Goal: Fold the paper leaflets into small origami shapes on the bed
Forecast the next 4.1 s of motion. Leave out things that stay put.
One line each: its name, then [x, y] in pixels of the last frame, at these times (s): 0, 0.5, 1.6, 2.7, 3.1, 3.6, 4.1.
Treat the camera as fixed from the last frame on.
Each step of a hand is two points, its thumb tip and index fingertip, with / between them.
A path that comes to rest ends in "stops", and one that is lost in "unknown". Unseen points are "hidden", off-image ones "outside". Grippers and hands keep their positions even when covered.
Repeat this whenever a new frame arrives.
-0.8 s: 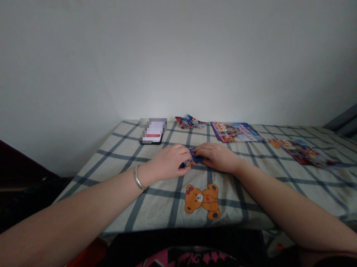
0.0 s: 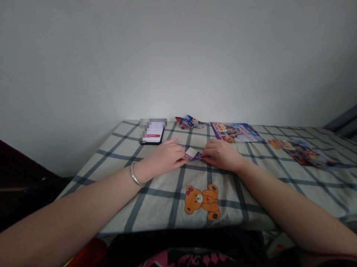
left hand: [186, 162]/[184, 160] [186, 161]/[183, 162] [190, 159]/[192, 158] [192, 157]/[194, 154] [191, 158]/[193, 152] [191, 159]/[190, 153] [192, 161]/[193, 160]
right hand: [202, 159]/[202, 159] [206, 162]/[205, 164] [200, 155]/[203, 156] [199, 154]/[198, 153] [199, 162]/[197, 157] stops

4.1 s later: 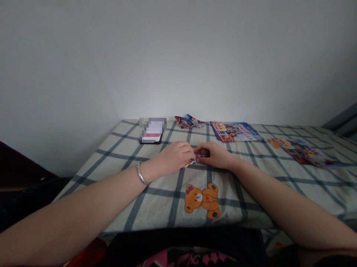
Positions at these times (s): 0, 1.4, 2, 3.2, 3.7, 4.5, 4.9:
colorful folded paper leaflet: [196, 157] [194, 155] [195, 156] [194, 156] [191, 156] [190, 153] [189, 153]
left hand: [192, 160]/[193, 159] [187, 164]/[190, 164] [185, 166]/[188, 168] [182, 167]/[183, 172] [183, 164]/[188, 166] [189, 156]/[190, 153] [190, 156]/[189, 154]
right hand: [198, 160]/[195, 155] [200, 158]/[198, 161] [205, 156]/[204, 161] [210, 154]/[209, 156] [200, 157]/[196, 154] [199, 157]/[197, 157] [196, 155]/[198, 158]

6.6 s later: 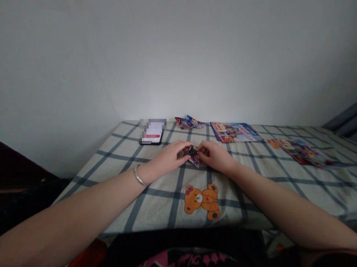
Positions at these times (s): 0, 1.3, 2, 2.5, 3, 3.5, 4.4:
left hand: [189, 156]/[194, 147] [186, 162]/[194, 165] [191, 161]/[192, 153] [189, 156]/[192, 149] [193, 161]/[185, 163] [194, 160]/[186, 160] [193, 155]/[187, 159]
right hand: [200, 154]/[199, 153] [197, 161]/[195, 156] [194, 164]/[194, 154] [195, 162]/[200, 161] [194, 160]/[200, 161] [195, 160]/[200, 163] [195, 156]/[196, 158]

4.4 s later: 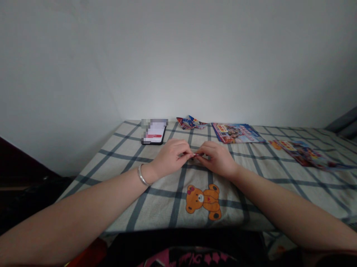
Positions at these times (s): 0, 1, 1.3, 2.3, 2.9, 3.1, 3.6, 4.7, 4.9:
left hand: [195, 155]/[189, 159] [191, 157]/[185, 159] [190, 158]/[185, 159] [195, 156]/[191, 157] [187, 153]/[190, 155] [186, 152]/[192, 155] [190, 153]/[193, 156] [183, 150]/[185, 150] [181, 152]/[186, 151]
right hand: [197, 156]/[198, 158] [198, 155]/[198, 157] [198, 154]/[199, 156] [196, 157]/[198, 159] [198, 155]/[199, 157] [198, 155]/[199, 156] [197, 155]/[196, 155] [206, 152]/[202, 152] [207, 152]/[203, 154]

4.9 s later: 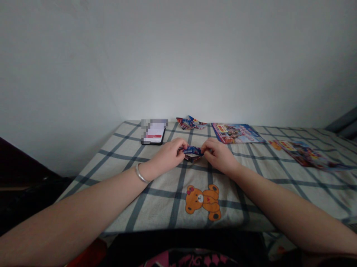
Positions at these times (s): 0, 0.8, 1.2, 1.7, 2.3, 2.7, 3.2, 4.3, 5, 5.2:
colorful folded paper leaflet: [193, 153] [195, 153] [197, 155] [198, 158] [199, 160] [199, 160] [198, 157] [198, 155] [198, 151] [196, 151]
left hand: [180, 153]/[186, 151] [187, 151]/[187, 152] [191, 155]/[192, 156] [192, 157]/[192, 160] [194, 163]/[195, 165] [192, 162]/[195, 164] [193, 163]/[193, 166] [191, 158]/[191, 161] [186, 154]/[187, 155] [185, 153]/[185, 152]
right hand: [206, 152]/[203, 155] [205, 152]/[205, 152] [203, 160]/[199, 157] [206, 158]/[202, 162] [203, 160]/[203, 160] [203, 161]/[204, 161] [199, 159]/[200, 160] [202, 155]/[204, 157] [203, 156]/[209, 153] [204, 157]/[205, 153]

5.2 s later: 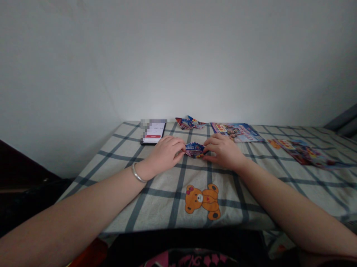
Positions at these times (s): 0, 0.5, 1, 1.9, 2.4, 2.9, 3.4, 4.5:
colorful folded paper leaflet: [195, 151] [195, 156] [193, 155] [193, 157] [192, 157] [192, 159] stops
left hand: [184, 153]/[184, 152] [186, 153]/[181, 155] [186, 153]/[186, 154] [190, 158]/[186, 156] [190, 158]/[187, 156] [183, 156]/[182, 155] [177, 152]/[178, 154] [184, 154]/[186, 152]
right hand: [203, 157]/[204, 153] [203, 152]/[205, 156] [197, 159]/[201, 156] [194, 159]/[197, 157] [195, 158]/[196, 156] [202, 156]/[200, 155] [205, 155]/[203, 156] [201, 158]/[191, 153]

